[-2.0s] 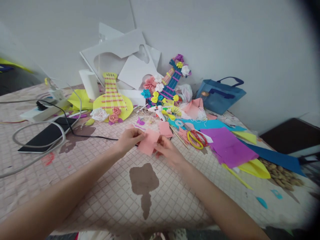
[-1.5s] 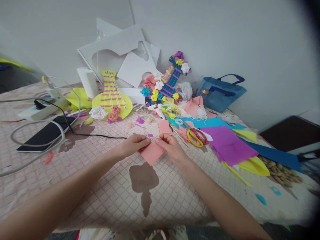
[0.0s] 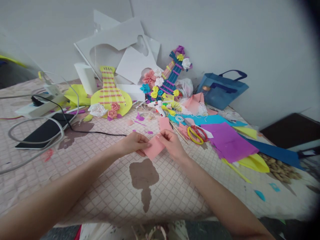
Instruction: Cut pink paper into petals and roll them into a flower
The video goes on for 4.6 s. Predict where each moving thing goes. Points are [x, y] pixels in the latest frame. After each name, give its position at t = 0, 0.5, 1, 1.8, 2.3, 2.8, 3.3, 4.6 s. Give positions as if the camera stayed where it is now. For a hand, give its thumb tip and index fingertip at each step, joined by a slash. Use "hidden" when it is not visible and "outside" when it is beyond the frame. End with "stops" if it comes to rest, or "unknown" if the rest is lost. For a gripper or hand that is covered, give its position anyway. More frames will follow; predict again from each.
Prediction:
pink paper sheet: [154, 147] [153, 148] [153, 148] [153, 148] [154, 148] [153, 148] [153, 148] [151, 139]
left hand: [155, 146]/[152, 148] [155, 142]/[150, 149] [155, 146]/[151, 146] [154, 143]/[147, 148] [153, 142]/[149, 148] [154, 142]/[151, 144] [153, 143]/[152, 139] [149, 135]/[151, 130]

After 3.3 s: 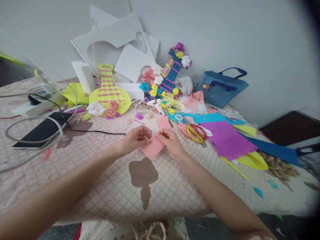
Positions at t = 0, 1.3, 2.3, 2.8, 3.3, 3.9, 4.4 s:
pink paper sheet: [153, 147] [150, 138] [148, 134] [148, 134] [149, 134] [151, 135] [144, 146]
left hand: [153, 142]/[152, 138] [148, 134]/[150, 129] [146, 131]/[148, 126] [146, 130]/[148, 126] [147, 131]/[149, 125] [149, 135]/[147, 128] [149, 134]/[147, 126]
right hand: [156, 135]/[158, 138] [154, 136]/[154, 141] [148, 145]/[152, 148] [148, 145]/[153, 148] [152, 138]/[155, 143] [154, 136]/[157, 142] [146, 151]/[150, 153]

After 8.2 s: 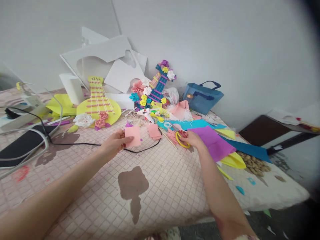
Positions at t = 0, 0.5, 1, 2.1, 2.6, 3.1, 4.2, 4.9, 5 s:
pink paper sheet: [133, 137] [137, 140] [141, 145] [121, 126] [122, 127] [123, 125] [126, 125] stops
red and yellow scissors: [182, 136] [175, 126] [159, 137] [140, 162] [140, 162] [140, 159] stops
left hand: [136, 137]/[135, 132] [140, 143]/[140, 136] [145, 150]/[147, 144] [126, 128]/[120, 132] [126, 129]/[123, 129] [129, 130]/[128, 128] [131, 132]/[132, 127] stops
right hand: [180, 139]/[185, 139] [166, 132]/[169, 133] [148, 144]/[151, 143] [148, 149]/[131, 180] [147, 150]/[130, 178] [149, 148]/[132, 176] [150, 148]/[138, 172] [150, 148]/[141, 172] [150, 149]/[142, 172]

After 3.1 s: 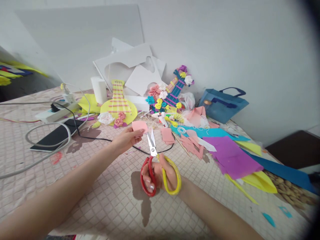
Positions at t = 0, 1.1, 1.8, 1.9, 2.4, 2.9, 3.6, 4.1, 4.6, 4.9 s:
pink paper sheet: [140, 126] [143, 126] [143, 126] [143, 126] [144, 128] [144, 128] [145, 129] [146, 130] [148, 132] [147, 134]
left hand: [145, 131]/[144, 129] [147, 133]/[148, 128] [147, 133]/[148, 128] [146, 133]/[147, 128] [148, 136]/[150, 131] [148, 138]/[150, 133] [149, 138]/[150, 133] unknown
right hand: [163, 151]/[146, 176] [164, 151]/[152, 174] [165, 152]/[155, 174] [165, 152]/[155, 175] [167, 151]/[152, 175] [167, 151]/[154, 174] stops

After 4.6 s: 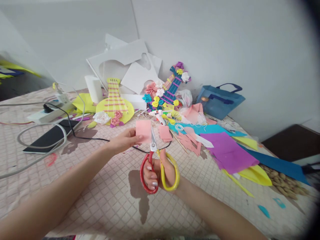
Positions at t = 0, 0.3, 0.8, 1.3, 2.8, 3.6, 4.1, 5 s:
pink paper sheet: [144, 130] [143, 133] [144, 133] [143, 133] [145, 134] [146, 136] [145, 135] [149, 139]
red and yellow scissors: [156, 157] [155, 157] [155, 156] [155, 156] [156, 155] [157, 154] [158, 153] [197, 140]
left hand: [146, 137]/[148, 135] [143, 129]/[143, 134] [144, 130]/[139, 138] [143, 130]/[141, 137] [144, 131]/[142, 137] [145, 133]/[146, 138] [144, 132]/[144, 138] [149, 137]/[144, 143]
right hand: [165, 148]/[151, 170] [164, 148]/[151, 170] [164, 148]/[150, 170] [165, 148]/[152, 169] [165, 147]/[150, 168] [163, 146]/[152, 166] [164, 146]/[154, 166] [193, 137]/[200, 139]

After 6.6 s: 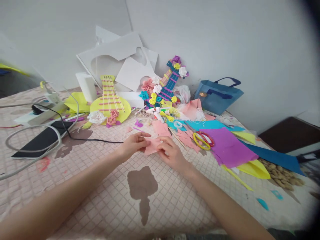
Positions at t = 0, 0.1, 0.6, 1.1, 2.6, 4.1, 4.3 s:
pink paper sheet: [153, 145] [154, 142] [151, 156] [152, 159] [153, 158] stops
black power cord: [98, 140] [98, 140] [103, 133] stops
left hand: [151, 142]/[150, 136] [148, 141]/[147, 136] [145, 147]/[147, 142] [146, 151]/[149, 141] [148, 165]/[148, 166] stops
right hand: [160, 151]/[155, 152] [161, 150]/[158, 152] [158, 162]/[156, 164] [159, 167]/[157, 167] [159, 169]/[160, 169] stops

